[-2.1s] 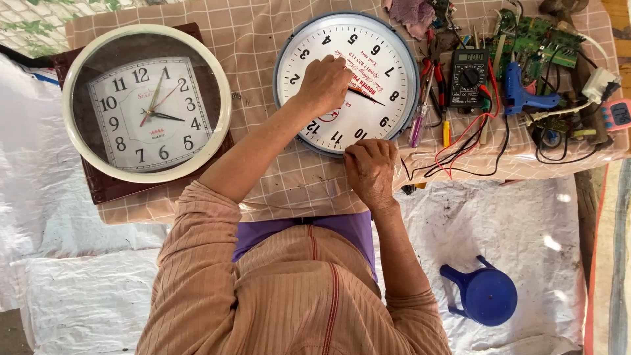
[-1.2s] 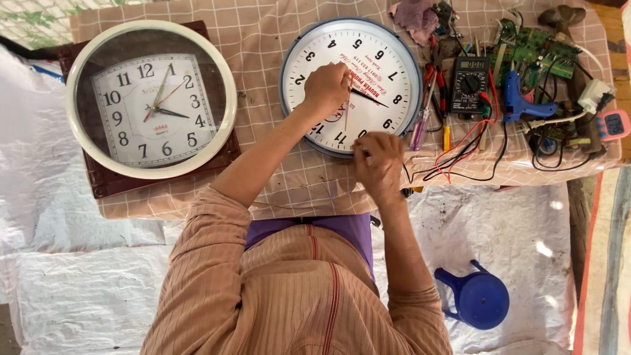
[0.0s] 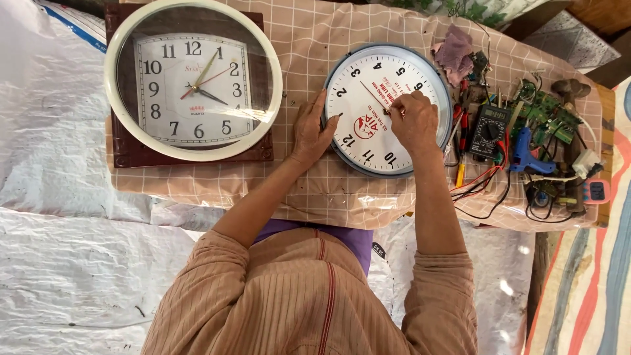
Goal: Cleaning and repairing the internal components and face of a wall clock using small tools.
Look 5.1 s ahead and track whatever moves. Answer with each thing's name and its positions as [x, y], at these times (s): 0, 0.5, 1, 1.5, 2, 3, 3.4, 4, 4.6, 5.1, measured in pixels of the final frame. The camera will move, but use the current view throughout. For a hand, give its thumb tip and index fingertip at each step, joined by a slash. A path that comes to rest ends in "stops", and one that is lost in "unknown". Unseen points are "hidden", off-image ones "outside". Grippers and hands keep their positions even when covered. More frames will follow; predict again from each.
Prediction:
thin red second hand: [374, 96] [381, 99] [372, 103] [380, 97] [374, 123] [388, 94] [374, 117] [374, 104] [394, 128] [375, 118]

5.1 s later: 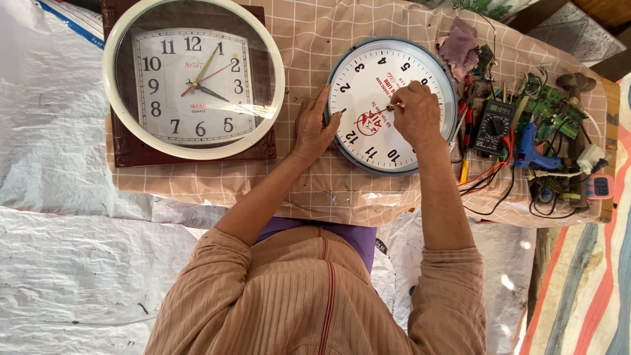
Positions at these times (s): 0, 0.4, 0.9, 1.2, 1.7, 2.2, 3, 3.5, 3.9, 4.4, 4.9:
thin red second hand: [374, 115] [377, 120] [393, 88] [384, 90] [384, 89] [376, 117] [373, 114] [379, 120] [374, 118] [381, 121] [370, 100]

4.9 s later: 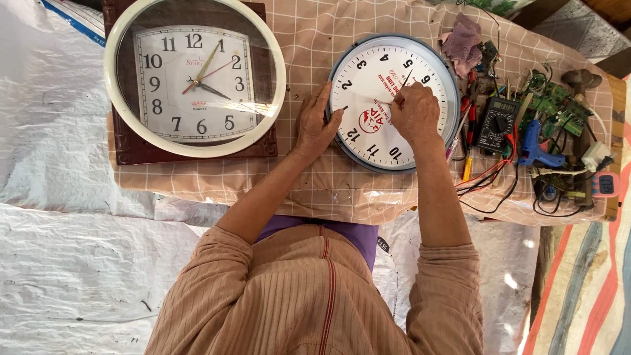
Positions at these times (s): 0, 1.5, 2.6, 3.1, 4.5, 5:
thin red second hand: [373, 99] [391, 87] [400, 118] [393, 112] [390, 112] [393, 96]
long black minute hand: [404, 83] [397, 86] [402, 79] [394, 78] [392, 74] [389, 75]
left hand: [341, 110]/[330, 81] [337, 109]/[327, 78] [392, 95]/[386, 101] [375, 94]/[380, 97] [376, 92]/[376, 95] [375, 100]/[377, 88]
right hand: [399, 104]/[398, 104] [408, 106]/[401, 103] [384, 169]/[389, 158] [374, 169]/[385, 159] [370, 168]/[381, 159] [369, 168]/[380, 158]

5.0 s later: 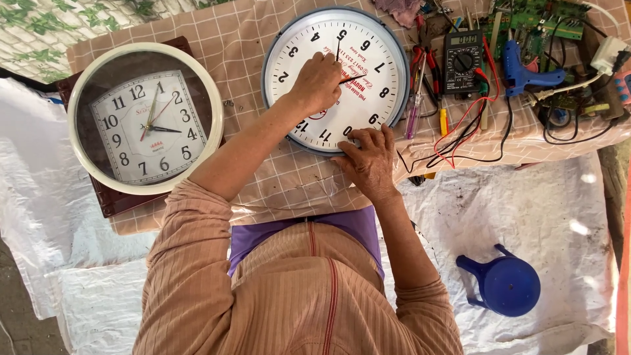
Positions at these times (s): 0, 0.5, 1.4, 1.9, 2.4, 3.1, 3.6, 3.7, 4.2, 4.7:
thin red second hand: [351, 75] [353, 98] [351, 78] [350, 76] [331, 108] [339, 95] [341, 105] [340, 105] hidden hidden
long black minute hand: [337, 56] [336, 58] [327, 56] [327, 55] [325, 53] [324, 53] [322, 54] [321, 53] [320, 53] [316, 56]
left hand: [333, 86]/[332, 74] [333, 78]/[331, 80] [331, 79]/[327, 80] [334, 79]/[328, 84] [332, 78]/[336, 81] [331, 82]/[333, 86] [334, 73]/[331, 72] [331, 79]/[334, 81] [332, 72]/[327, 77] [325, 80]/[330, 79]

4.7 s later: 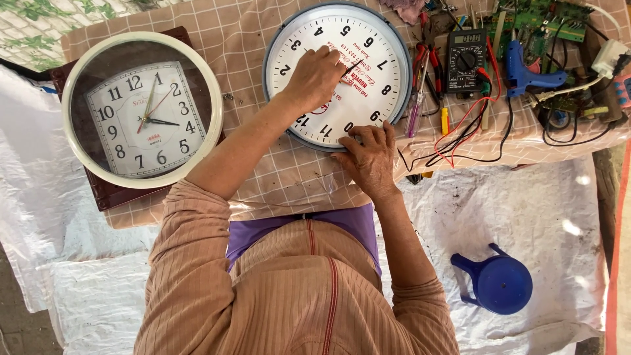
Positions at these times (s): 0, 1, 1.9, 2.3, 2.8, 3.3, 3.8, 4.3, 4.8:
long black minute hand: [318, 49] [310, 55] [308, 57] stops

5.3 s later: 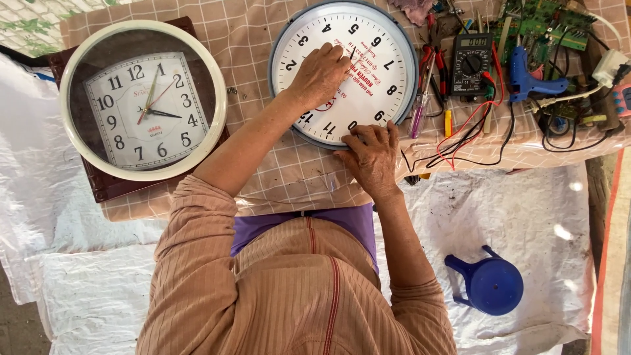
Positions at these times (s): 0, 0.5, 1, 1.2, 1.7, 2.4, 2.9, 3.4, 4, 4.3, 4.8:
thin red second hand: hidden [349, 59] [343, 68] [344, 69] [337, 64] [349, 102] [339, 67] [330, 79] [339, 68] [333, 97] [348, 105]
long black minute hand: [315, 64] [319, 71] [322, 77] [322, 77] [330, 77] [329, 80] [332, 82] stops
left hand: [345, 72]/[340, 70] [335, 70]/[339, 64] [285, 83]/[266, 59] [285, 90]/[271, 69] [288, 97]/[271, 72] [289, 96]/[272, 71] stops
right hand: [336, 154]/[344, 140] [339, 155]/[345, 140] [349, 107]/[352, 99] [347, 83]/[352, 83] [357, 77]/[355, 77] [364, 76]/[355, 78] [361, 78]/[358, 79] [359, 78]/[359, 78] [356, 79]/[360, 78] [357, 79]/[354, 78] [365, 77]/[359, 77]

